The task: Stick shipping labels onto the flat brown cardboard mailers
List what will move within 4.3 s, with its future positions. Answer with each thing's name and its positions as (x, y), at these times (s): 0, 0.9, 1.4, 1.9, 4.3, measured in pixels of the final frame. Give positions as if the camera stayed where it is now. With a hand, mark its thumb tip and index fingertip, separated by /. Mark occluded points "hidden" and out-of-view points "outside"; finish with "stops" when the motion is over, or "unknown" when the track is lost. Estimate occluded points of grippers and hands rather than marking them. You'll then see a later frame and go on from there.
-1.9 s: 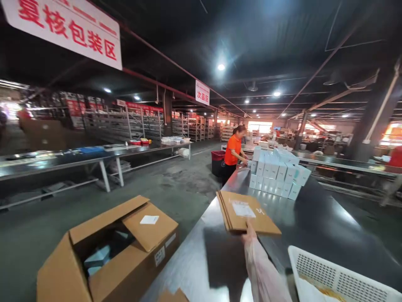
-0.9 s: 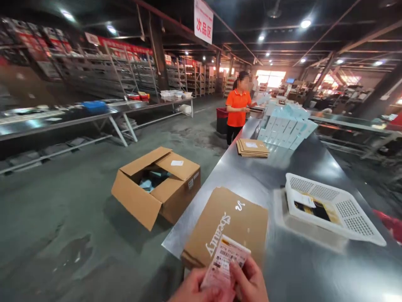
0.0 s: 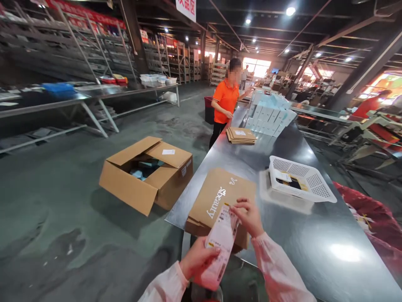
strip of shipping labels: (219, 246) (210, 215) (204, 203) (225, 237) (239, 255)
flat brown cardboard mailer: (221, 201) (224, 207) (224, 204) (288, 235) hidden
left hand: (222, 249)/(223, 246) (209, 196)/(208, 196) (203, 194)/(203, 192) (228, 239)/(225, 230) (237, 267)/(234, 258)
right hand: (229, 207)/(231, 208) (241, 223)/(252, 221) (237, 217)/(247, 213) (293, 243)/(297, 235) (245, 270)/(239, 245)

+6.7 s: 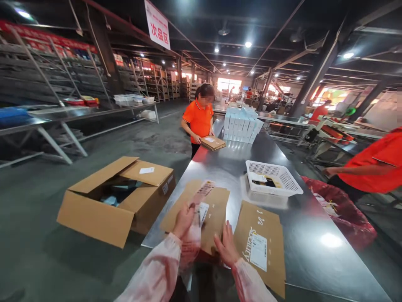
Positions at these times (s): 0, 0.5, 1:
strip of shipping labels: (194, 222) (197, 222) (204, 261)
flat brown cardboard mailer: (202, 214) (239, 216) (258, 243)
left hand: (191, 207)/(194, 207) (197, 212)/(201, 219) (207, 251)/(208, 245)
right hand: (214, 237)/(222, 225) (262, 238)/(267, 227) (205, 263)/(201, 257)

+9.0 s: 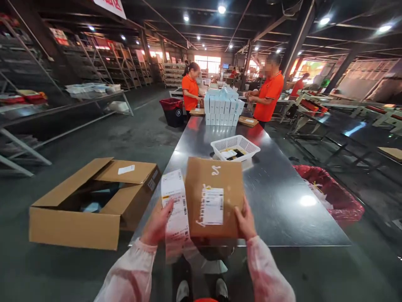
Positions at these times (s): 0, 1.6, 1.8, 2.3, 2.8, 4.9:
strip of shipping labels: (175, 214) (161, 262) (143, 236) (169, 229) (193, 222) (170, 220)
flat brown cardboard mailer: (214, 198) (236, 213) (236, 213) (236, 213) hidden hidden
flat brown cardboard mailer: hidden (168, 198) (168, 198) (192, 201) (236, 208) hidden
left hand: (174, 200)/(180, 203) (149, 282)/(162, 274) (141, 239)/(153, 238) unknown
right hand: (236, 206)/(242, 196) (177, 200)/(183, 186) (169, 220)/(173, 202) (209, 215)/(221, 211) (195, 231)/(196, 225) unknown

